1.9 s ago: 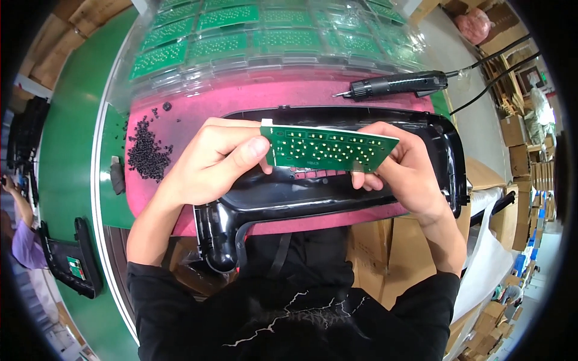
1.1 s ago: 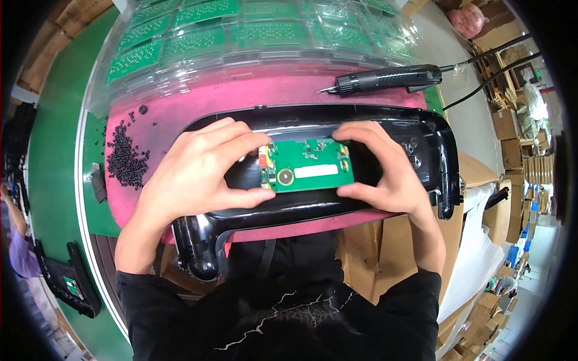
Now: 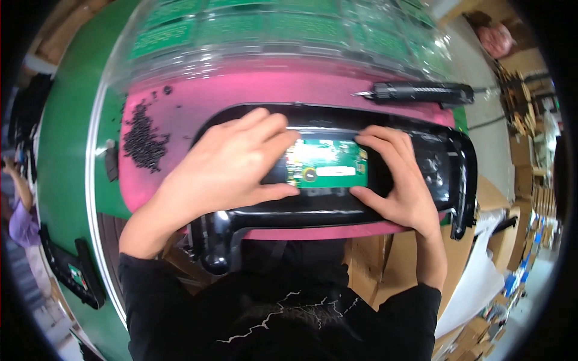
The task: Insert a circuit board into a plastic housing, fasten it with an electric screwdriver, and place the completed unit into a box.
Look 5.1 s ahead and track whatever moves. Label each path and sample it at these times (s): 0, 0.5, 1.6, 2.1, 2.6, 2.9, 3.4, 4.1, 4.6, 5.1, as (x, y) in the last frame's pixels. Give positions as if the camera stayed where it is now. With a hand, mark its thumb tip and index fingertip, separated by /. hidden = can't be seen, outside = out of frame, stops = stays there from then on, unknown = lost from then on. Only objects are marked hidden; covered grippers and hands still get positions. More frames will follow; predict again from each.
green circuit board: (327, 163) (331, 150) stops
black electric screwdriver: (421, 93) (421, 93) (400, 111) (414, 142) (419, 158) (446, 156) (446, 126) (439, 104) (424, 141) (403, 114)
left hand: (280, 187)/(293, 137) (182, 147)/(174, 121) (295, 128)/(301, 118) (307, 145)/(304, 138) (315, 162)/(320, 142) (314, 135)/(318, 132) (309, 158)/(316, 150) (304, 149)/(305, 146) (303, 141)/(309, 130) (293, 117)/(298, 111)
right hand: (361, 189)/(364, 139) (455, 119)/(467, 96) (485, 90)/(432, 43) (508, 154)/(465, 109) (496, 190)/(457, 132) (517, 183)/(478, 129) (490, 115)/(444, 88) (447, 73)/(412, 64) (549, 169)/(495, 101) (512, 116)/(421, 59)

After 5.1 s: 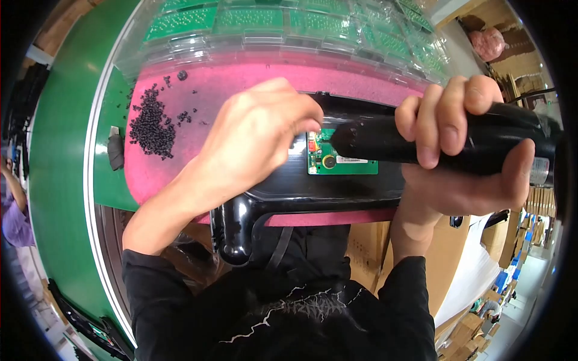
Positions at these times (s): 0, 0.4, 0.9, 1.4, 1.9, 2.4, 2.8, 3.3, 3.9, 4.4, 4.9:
green circuit board: (343, 157) (343, 157) (343, 157) (343, 157) (343, 157) (343, 157) (343, 157) (343, 157) (343, 157) (335, 171) (323, 176)
black plastic housing: (334, 167) (334, 167) (334, 167) (334, 167) (334, 167) (334, 167) (334, 167) (334, 167) (334, 167) (333, 176) (377, 166)
black electric screwdriver: (443, 138) (428, 127) (418, 98) (434, 164) (428, 173) (417, 163) (447, 201) (473, 187) (469, 161) (438, 89) (446, 106)
left hand: (307, 125)/(313, 118) (305, 110)/(294, 107) (300, 126)/(300, 119) (311, 151)/(308, 138) (312, 130)/(306, 128) (307, 135)/(302, 127) (316, 166)/(319, 152) (294, 179)/(322, 131) (302, 175)/(321, 127) (270, 125)/(255, 110) (214, 139)/(225, 124)
right hand: (536, 159)/(475, 95) (498, 126)/(423, 79) (438, 88)/(367, 62) (531, 229)/(498, 145) (491, 237)/(431, 144) (461, 216)/(381, 117) (517, 302)/(514, 194) (530, 216)/(484, 147) (499, 180)/(446, 119) (474, 114)/(464, 102) (447, 281)/(457, 275)

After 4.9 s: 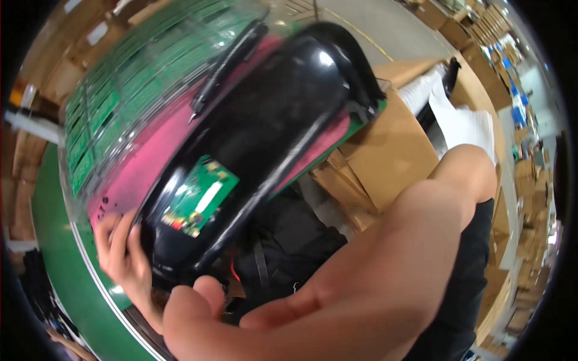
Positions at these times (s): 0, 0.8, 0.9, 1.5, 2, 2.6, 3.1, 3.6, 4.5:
green circuit board: (201, 196) hidden hidden hidden (62, 312) stops
black plastic housing: (248, 149) hidden hidden hidden (61, 313) stops
black plastic housing: (444, 86) (435, 104) (432, 108) (439, 96) (310, 90) (202, 168) (201, 171) (198, 175) (198, 175)
green circuit board: hidden hidden hidden hidden hidden hidden (212, 11) (167, 58) (153, 105)
left hand: (130, 224)/(126, 213) (80, 317)/(71, 302) (80, 322)/(70, 305) (62, 274)/(59, 267) (115, 166)/(115, 133) (159, 172)/(152, 163) (158, 172)/(151, 163) (153, 163)/(135, 145) (144, 164)/(93, 132)
right hand: (313, 214)/(298, 204) (420, 102)/(435, 99) (428, 115)/(442, 114) (433, 87)/(434, 90) (393, 119)/(399, 117) (225, 19)/(216, 14) (239, 16)/(222, 1) (209, 53)/(173, 45) (169, 103)/(153, 85)

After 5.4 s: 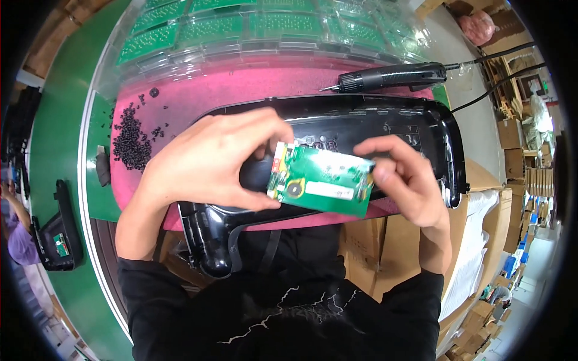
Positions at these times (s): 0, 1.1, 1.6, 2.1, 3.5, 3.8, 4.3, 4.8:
black electric screwdriver: (392, 78) (392, 78) (392, 78) (392, 78) (359, 87) (372, 89) stops
green circuit board: (321, 180) (296, 159) (309, 154) (304, 144) stops
left hand: (266, 199)/(285, 142) (249, 182)/(248, 135) (250, 182)/(249, 130) (151, 103)/(156, 96) (251, 102)/(254, 89) (257, 107)/(265, 90) (265, 101)/(272, 89) (274, 108)/(276, 98)
right hand: (371, 177)/(360, 152) (334, 171)/(329, 125) (337, 171)/(330, 122) (427, 81)/(434, 54) (446, 73)/(421, 46) (464, 88)/(446, 62) (458, 97)/(444, 70) (456, 99)/(443, 71)

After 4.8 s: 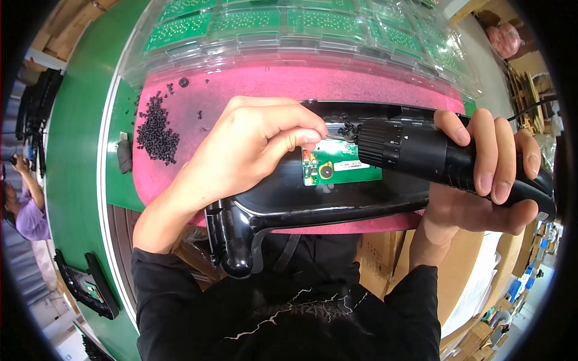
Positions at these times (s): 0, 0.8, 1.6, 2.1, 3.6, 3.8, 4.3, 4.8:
black electric screwdriver: (452, 159) (455, 161) (474, 142) (461, 120) (445, 131) (436, 138) (385, 136) (320, 105)
left hand: (317, 145)/(320, 131) (328, 153)/(325, 133) (328, 141)/(328, 137) (324, 157)/(330, 148) (323, 145)/(314, 119) (318, 137)/(314, 124) (289, 110)/(283, 107) (278, 135)/(279, 130)
right hand: (528, 227)/(532, 177) (508, 224)/(515, 174) (510, 161)/(495, 121) (475, 110)/(458, 87) (534, 122)/(509, 79) (527, 127)/(501, 86) (428, 116)/(387, 67) (312, 98)/(285, 70)

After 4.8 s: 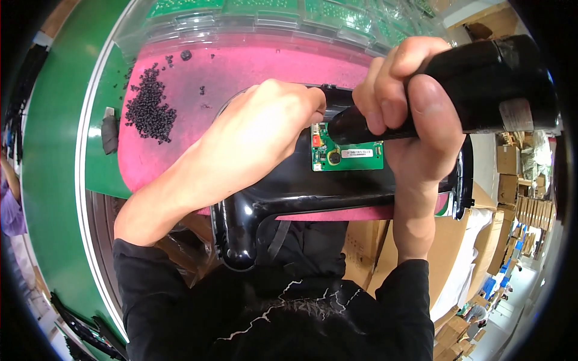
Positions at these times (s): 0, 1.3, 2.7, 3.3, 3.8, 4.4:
black electric screwdriver: (438, 97) (459, 166) (477, 229) (488, 194) (483, 177) (487, 122)
green circuit board: (347, 150) (347, 150) (347, 150) (347, 150) (347, 150) (342, 162)
left hand: (309, 121)/(309, 116) (336, 138)/(329, 130) (340, 178)/(345, 162) (342, 174)/(361, 151) (335, 176)/(360, 156) (317, 131)/(301, 111)
right hand: (440, 92)/(397, 62) (513, 191)/(487, 137) (518, 305)/(533, 239) (521, 201)/(501, 158) (512, 182)/(488, 147) (508, 130)/(499, 125)

